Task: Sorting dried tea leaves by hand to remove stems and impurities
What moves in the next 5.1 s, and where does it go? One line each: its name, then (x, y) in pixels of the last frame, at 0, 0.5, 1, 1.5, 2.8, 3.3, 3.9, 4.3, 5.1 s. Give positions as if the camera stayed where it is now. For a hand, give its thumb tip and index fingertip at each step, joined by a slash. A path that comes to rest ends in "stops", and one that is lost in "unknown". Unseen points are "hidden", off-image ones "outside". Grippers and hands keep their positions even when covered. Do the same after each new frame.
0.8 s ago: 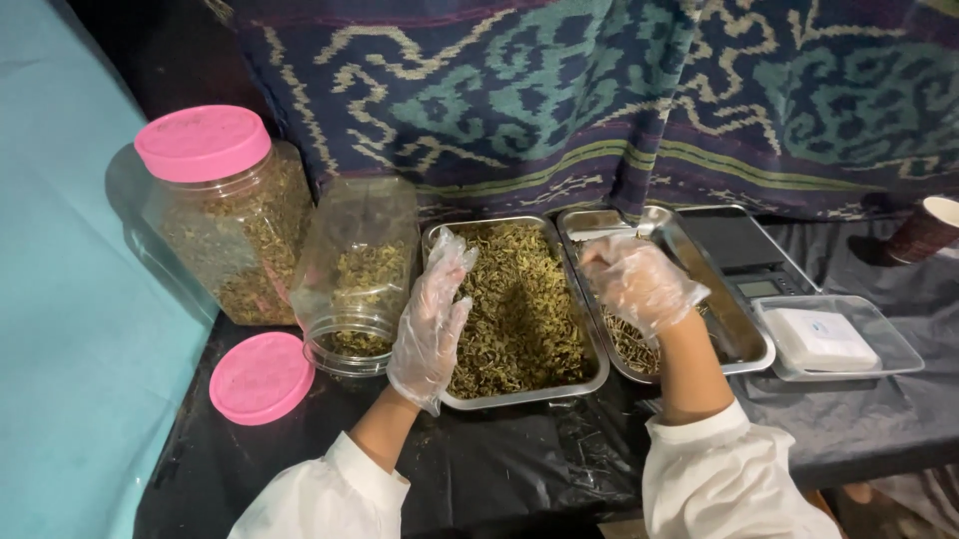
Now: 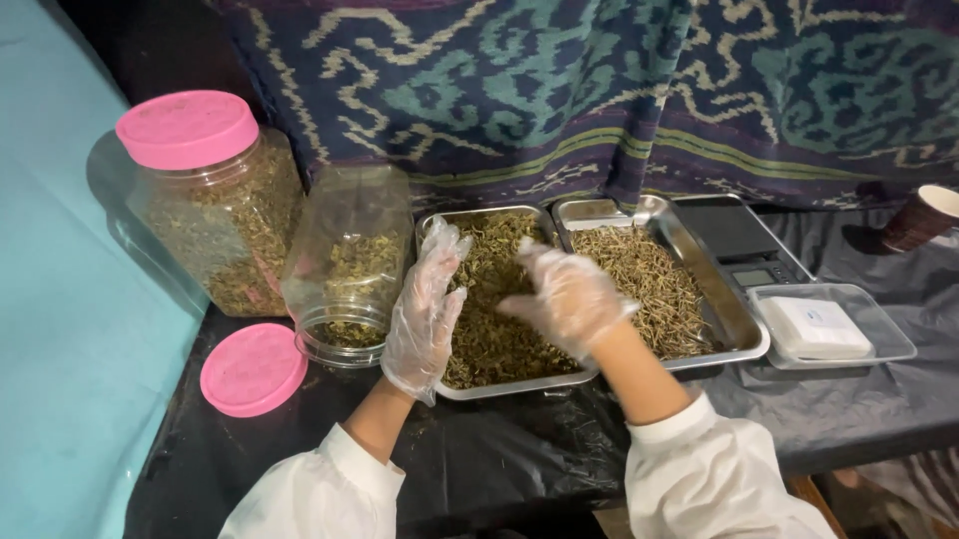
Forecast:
dried tea stem: hidden hidden (498, 273) (497, 266) (500, 273) (556, 251) hidden hidden hidden
left hand: (467, 290)/(454, 246) (461, 289)/(449, 246) (460, 290)/(449, 246) (459, 290)/(450, 244) (464, 293)/(451, 250) (463, 294)/(452, 252) (464, 292)/(453, 248) (465, 294)/(452, 249) (442, 291)/(439, 235)
right hand: (513, 317)/(518, 265) (471, 350)/(466, 296) (498, 307)/(487, 283) (501, 283)/(490, 252) (504, 283)/(495, 256) (557, 256)/(547, 255) (541, 299)/(527, 299) (499, 330)/(490, 330) (471, 323)/(456, 311)

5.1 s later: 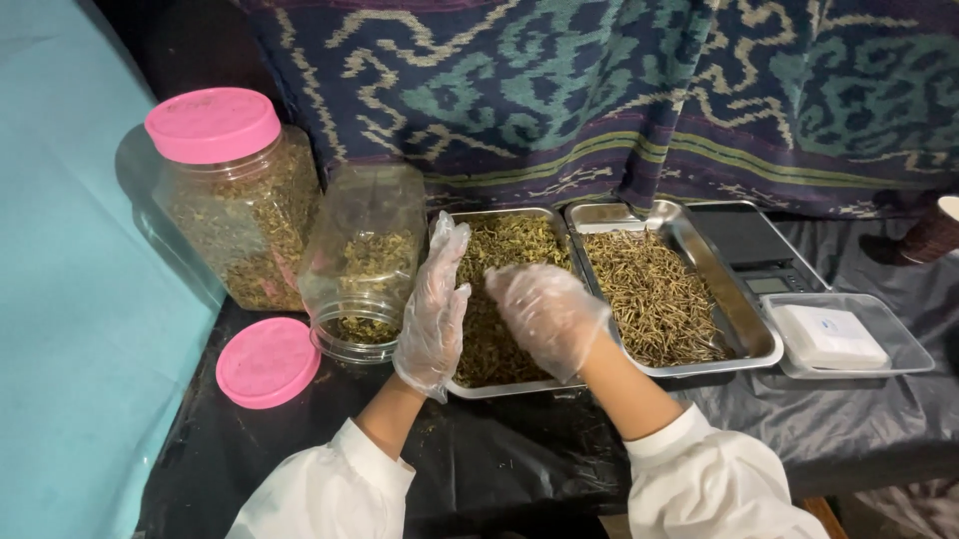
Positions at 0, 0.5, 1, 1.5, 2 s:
dried tea stem: (490, 275) (535, 263) hidden hidden hidden
right hand: (487, 321)/(472, 308) (521, 311)/(506, 301) (568, 289)/(551, 284) (515, 295)/(499, 292) (554, 278)/(536, 279)

